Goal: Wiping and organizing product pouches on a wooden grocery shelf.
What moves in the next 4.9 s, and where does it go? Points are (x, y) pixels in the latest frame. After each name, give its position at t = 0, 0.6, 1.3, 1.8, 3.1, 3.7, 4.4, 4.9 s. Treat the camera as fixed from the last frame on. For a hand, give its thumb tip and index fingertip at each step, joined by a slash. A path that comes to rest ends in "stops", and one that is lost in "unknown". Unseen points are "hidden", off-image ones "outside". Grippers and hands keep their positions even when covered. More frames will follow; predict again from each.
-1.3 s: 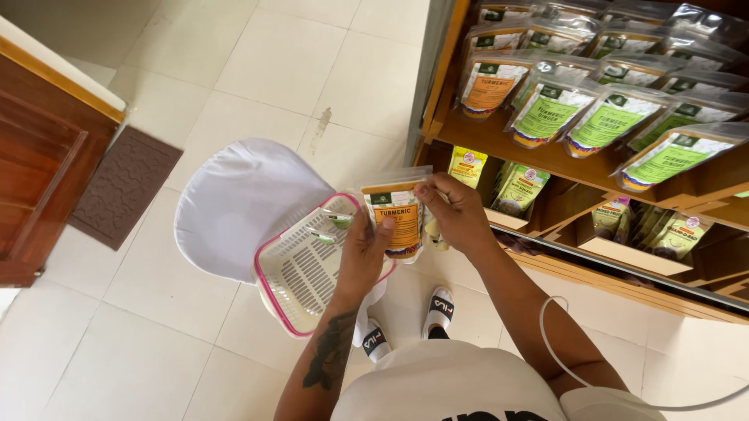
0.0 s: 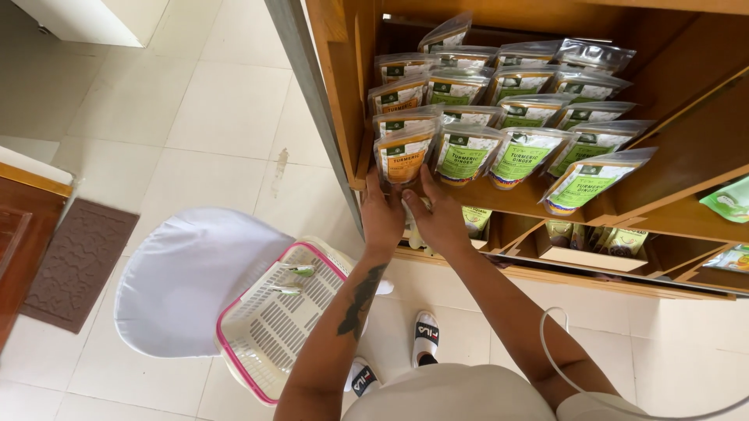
green turmeric ginger pouch: (286, 290) (286, 290) (286, 290) (286, 290) (286, 290) (286, 290) (278, 326) (320, 308)
crumpled pale yellow wiping cloth: (415, 232) (420, 234) (457, 233) (420, 235) (349, 346) (333, 336) (314, 325) (335, 312)
left hand: (397, 187)/(381, 170) (395, 196)/(372, 168) (407, 201)/(378, 171) (391, 200)/(373, 168) (324, 307)/(327, 302) (281, 309)/(278, 302) (269, 328)/(256, 325) (310, 314)/(316, 299)
right hand: (407, 192)/(423, 168) (415, 198)/(424, 172) (453, 196)/(456, 183) (403, 201)/(425, 158) (330, 310)/(326, 305) (292, 308)/(292, 299) (292, 316)/(295, 313) (333, 300)/(323, 281)

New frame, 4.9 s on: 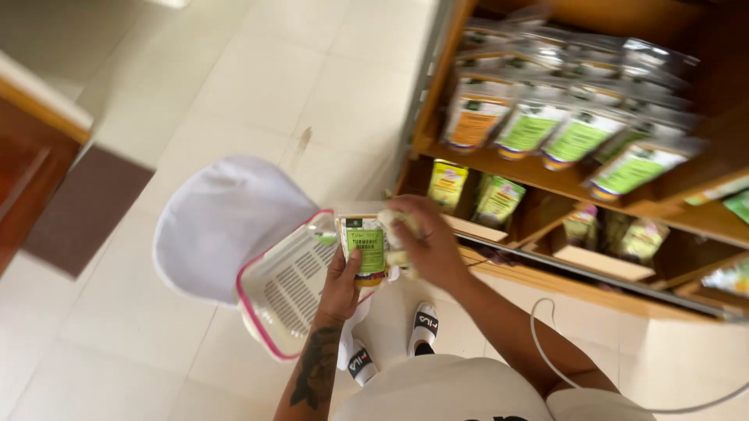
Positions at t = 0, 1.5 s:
green turmeric ginger pouch: (364, 247) (601, 137)
crumpled pale yellow wiping cloth: (398, 237) (600, 198)
left hand: (356, 249)/(361, 237) (601, 151)/(575, 122)
right hand: (396, 226)/(389, 207) (601, 184)/(628, 151)

